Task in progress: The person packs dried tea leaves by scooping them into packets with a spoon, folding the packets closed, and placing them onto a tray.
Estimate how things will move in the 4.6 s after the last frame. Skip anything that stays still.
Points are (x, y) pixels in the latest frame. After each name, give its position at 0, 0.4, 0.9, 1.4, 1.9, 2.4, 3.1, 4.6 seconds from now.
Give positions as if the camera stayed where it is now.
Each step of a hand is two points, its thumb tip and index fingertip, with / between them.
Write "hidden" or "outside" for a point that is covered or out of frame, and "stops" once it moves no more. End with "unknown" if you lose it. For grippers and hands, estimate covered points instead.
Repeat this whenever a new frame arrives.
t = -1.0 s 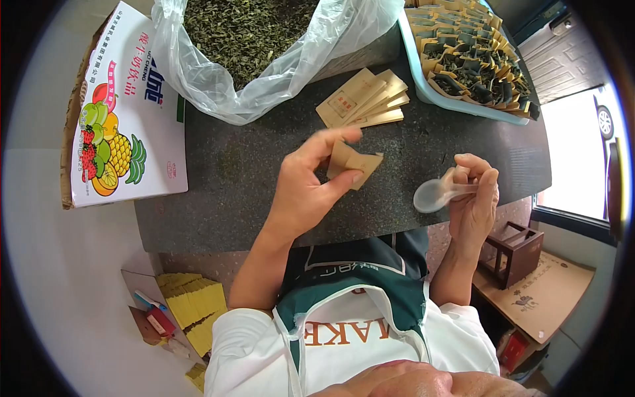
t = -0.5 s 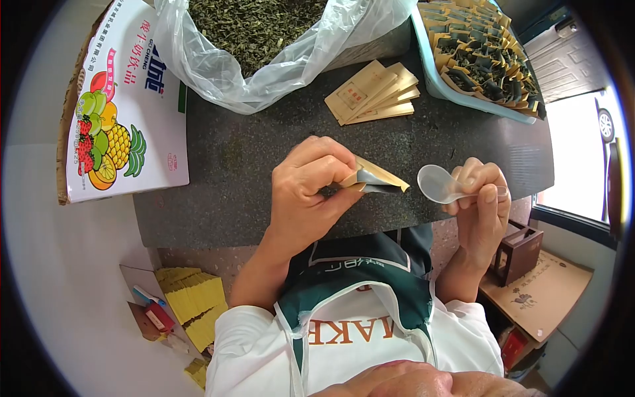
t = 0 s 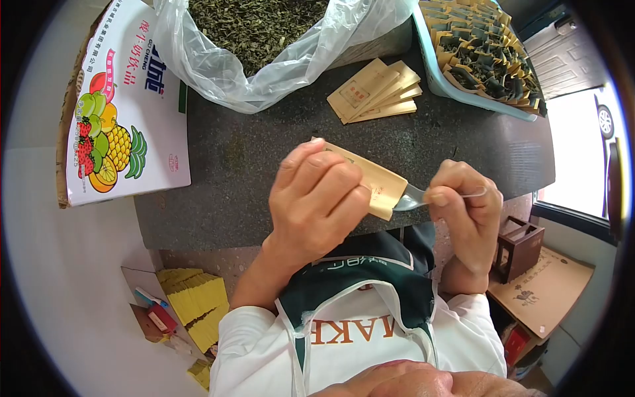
brown paper tea packet: (372, 182) (368, 189) (348, 192) (347, 190) (300, 108) (241, 35) (219, 16) outside
clear plastic spoon: (425, 198) (403, 192) (397, 189) (392, 173) (350, 83) outside hidden outside
left hand: (357, 186)/(357, 190) (382, 200)/(376, 155) (371, 230)/(368, 168) (378, 218)/(357, 160) (337, 129)/(305, 77) (274, 37)/(246, 10) (248, 20)/outside outside
right hand: (428, 189)/(433, 199) (397, 193)/(395, 194) (422, 176)/(404, 191) (401, 149)/(392, 162) (366, 82)/(364, 97) outside outside/(282, 1) outside

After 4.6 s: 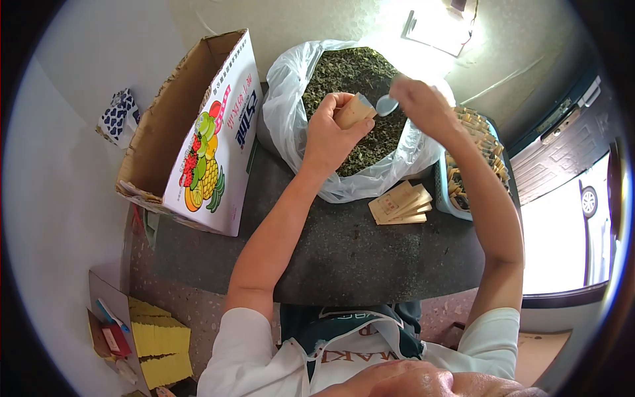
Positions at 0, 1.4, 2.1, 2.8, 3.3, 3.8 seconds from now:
brown paper tea packet: (353, 111) (366, 108) (379, 111) (486, 249) (511, 236) (496, 217)
left hand: (371, 122)/(353, 103) (381, 120)/(364, 102) (376, 106)/(388, 112) (462, 241)/(473, 221) (476, 229)/(492, 208) (477, 225)/(497, 205)
right hand: (397, 91)/(399, 96) (390, 86)/(392, 87) (437, 100)/(423, 91) (487, 264)/(492, 259) (513, 252)/(516, 247) (497, 224)/(498, 219)

